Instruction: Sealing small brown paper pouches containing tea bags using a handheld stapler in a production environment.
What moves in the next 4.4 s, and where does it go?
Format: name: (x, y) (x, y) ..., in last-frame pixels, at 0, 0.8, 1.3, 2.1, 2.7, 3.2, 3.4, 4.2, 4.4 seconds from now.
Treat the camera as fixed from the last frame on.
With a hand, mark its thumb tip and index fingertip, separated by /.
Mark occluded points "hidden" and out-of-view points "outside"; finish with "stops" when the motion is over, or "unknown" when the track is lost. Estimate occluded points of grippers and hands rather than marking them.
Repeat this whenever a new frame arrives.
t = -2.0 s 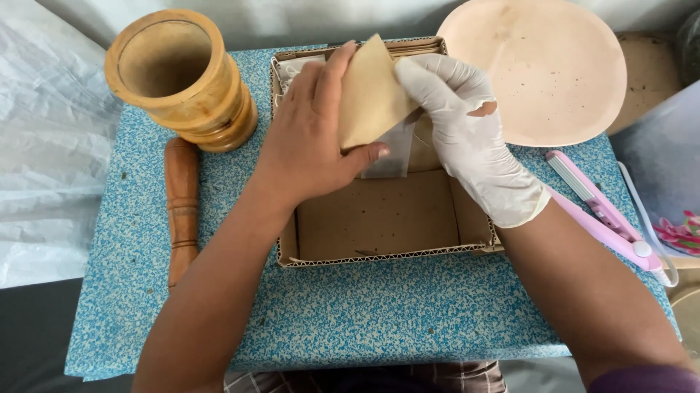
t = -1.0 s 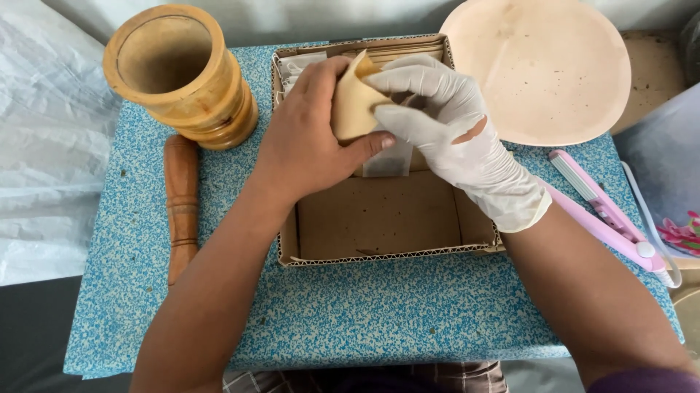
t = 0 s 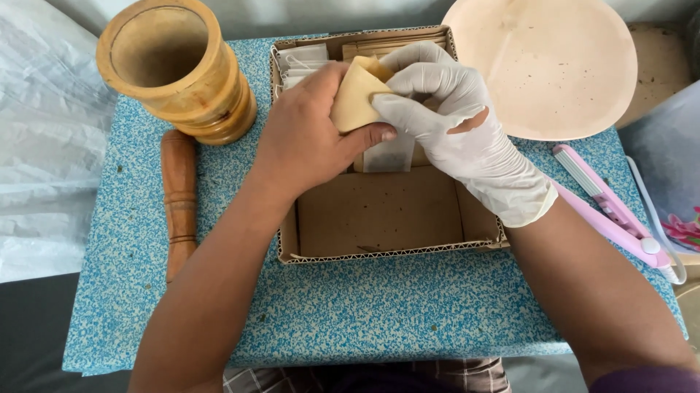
brown paper pouch: (358, 98) (378, 95) (375, 93) (374, 100) (374, 100) (363, 111) (367, 114) (363, 117) (362, 117)
left hand: (396, 133)/(358, 73) (384, 166)/(358, 59) (381, 154)/(353, 55) (402, 163)/(356, 34) (393, 150)/(351, 37) (372, 156)/(366, 44) (375, 156)/(367, 48) (395, 165)/(373, 68) (394, 170)/(371, 73)
right hand: (380, 102)/(386, 105) (398, 75)/(391, 73) (391, 80)/(377, 71) (386, 88)/(370, 92) (407, 72)/(385, 64) (392, 109)/(367, 85) (388, 101)/(370, 93) (400, 120)/(378, 92) (401, 122)/(376, 96)

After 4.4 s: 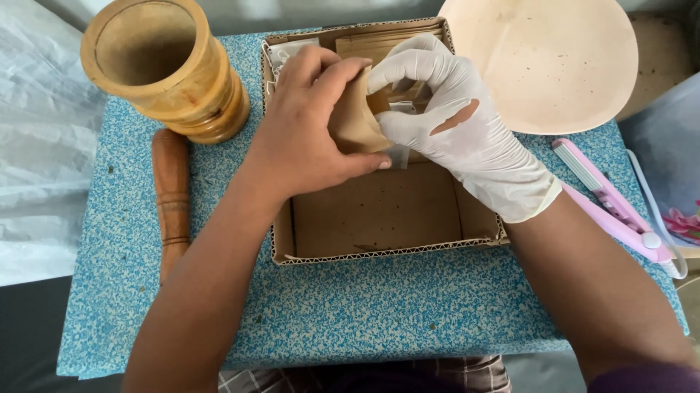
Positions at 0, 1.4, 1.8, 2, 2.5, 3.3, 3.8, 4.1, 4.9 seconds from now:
white tea bag: (398, 155) (398, 155) (398, 155) (398, 155) (398, 155) (398, 155) (400, 148) (402, 143) (396, 98)
left hand: (390, 167)/(364, 67) (391, 158)/(361, 46) (393, 148)/(360, 43) (398, 166)/(366, 44) (393, 158)/(364, 60) (397, 164)/(359, 65) (398, 177)/(366, 70) (398, 184)/(370, 75) (396, 170)/(363, 73)
right hand: (395, 118)/(369, 91) (383, 108)/(366, 82) (386, 112)/(359, 82) (392, 115)/(363, 88) (395, 106)/(372, 90) (394, 108)/(389, 81) (396, 110)/(394, 98) (395, 106)/(394, 104) (393, 80)/(393, 75)

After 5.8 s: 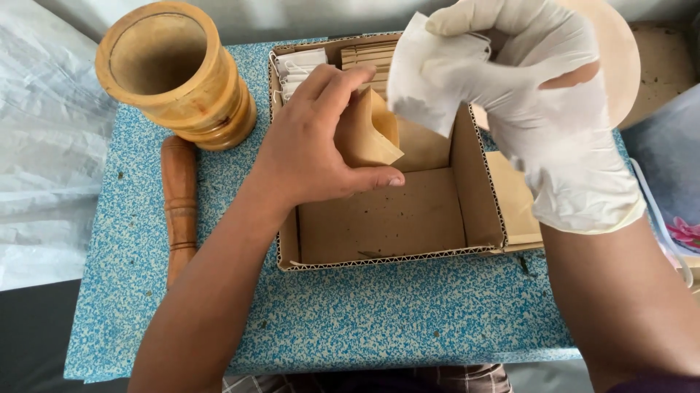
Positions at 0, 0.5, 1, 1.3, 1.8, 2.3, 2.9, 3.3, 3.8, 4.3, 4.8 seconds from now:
white tea bag: (429, 79) (420, 81) (419, 80) (411, 83) (408, 84) (406, 82) (399, 82) (394, 100) (393, 109) (385, 109) (384, 109)
left hand: (401, 181)/(370, 74) (405, 187)/(370, 82) (404, 192)/(368, 82) (403, 198)/(372, 84) (404, 193)/(369, 87) (404, 192)/(367, 86) (403, 183)/(362, 83) stops
right hand: (428, 48)/(439, 27) (427, 82)/(437, 26) (425, 79)/(438, 29) (411, 90)/(425, 37) (405, 93)/(405, 61) (403, 101)/(414, 53) (384, 113)/(401, 65) (414, 74)/(404, 55) (410, 83)/(399, 67) (415, 84)/(402, 45) (420, 78)/(402, 46)

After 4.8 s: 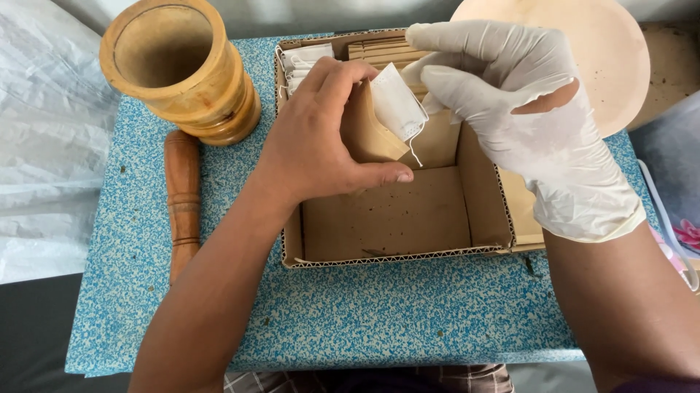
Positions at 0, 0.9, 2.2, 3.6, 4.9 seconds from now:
white tea bag: (397, 103) (387, 100) (381, 107) (378, 112) hidden
right hand: (431, 73)/(412, 40) (413, 88)/(389, 50) (401, 96)/(374, 69) (416, 92)/(400, 73) (411, 113)/(388, 47)

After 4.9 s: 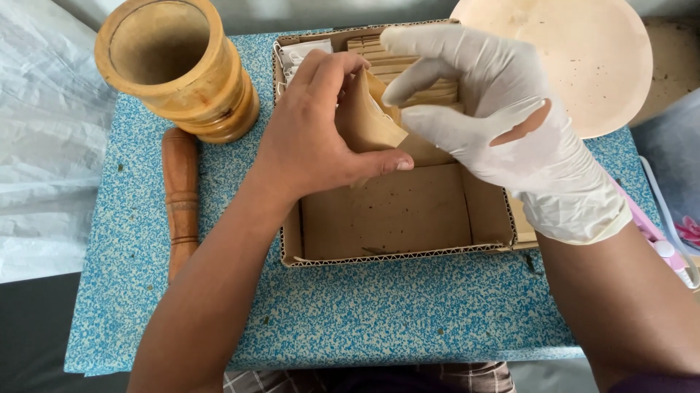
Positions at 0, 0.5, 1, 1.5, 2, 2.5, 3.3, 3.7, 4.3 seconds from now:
brown paper pouch: (369, 116) (368, 115) (365, 115) (363, 114) (362, 113) (370, 115) (404, 130) (401, 125) (360, 103)
left hand: (412, 165)/(364, 72) (411, 166)/(363, 73) (404, 165)/(363, 77) (410, 165)/(364, 74) (411, 166)/(361, 73) (405, 152)/(358, 69) (364, 111)/(350, 114) (376, 121)/(358, 110) (613, 202)/(633, 116)
right hand: (412, 108)/(389, 41) (412, 113)/(389, 49) (389, 136)/(363, 59) (387, 129)/(378, 43) (391, 122)/(385, 38) (401, 104)/(398, 39) (426, 83)/(412, 28) (417, 91)/(415, 50) (627, 163)/(648, 111)

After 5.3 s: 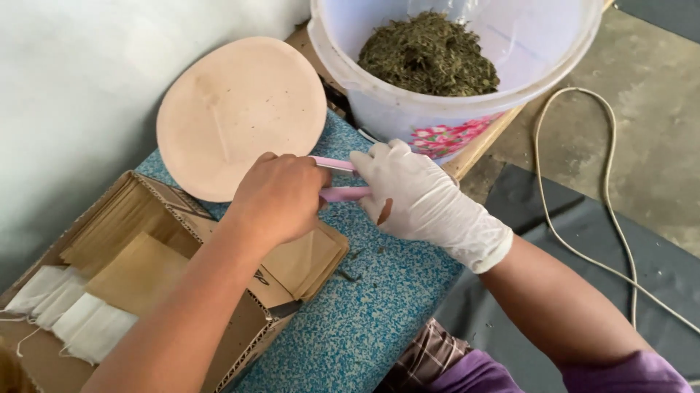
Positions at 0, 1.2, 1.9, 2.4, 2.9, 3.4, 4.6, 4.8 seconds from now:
brown paper pouch: (138, 274) (181, 259) (165, 277) (166, 292) (169, 291) (163, 290) (170, 288) (169, 289)
pink handheld heat sealer: (345, 180) (36, 306) (56, 314) (50, 322) (49, 318) (45, 319) (63, 314) (52, 321)
left hand: (312, 200)/(314, 197) (97, 311)/(90, 310) (61, 347)/(62, 354) (100, 333)/(51, 310) (107, 330)/(56, 309) (92, 326)/(50, 315) (86, 326)/(73, 314) (80, 327)/(74, 317)
right hand: (356, 203)/(361, 167) (103, 285)/(46, 258) (105, 291)/(68, 269) (91, 299)/(72, 286) (94, 292)/(78, 284) (85, 288)/(90, 286) (96, 289)/(117, 282) (85, 295)/(101, 288)

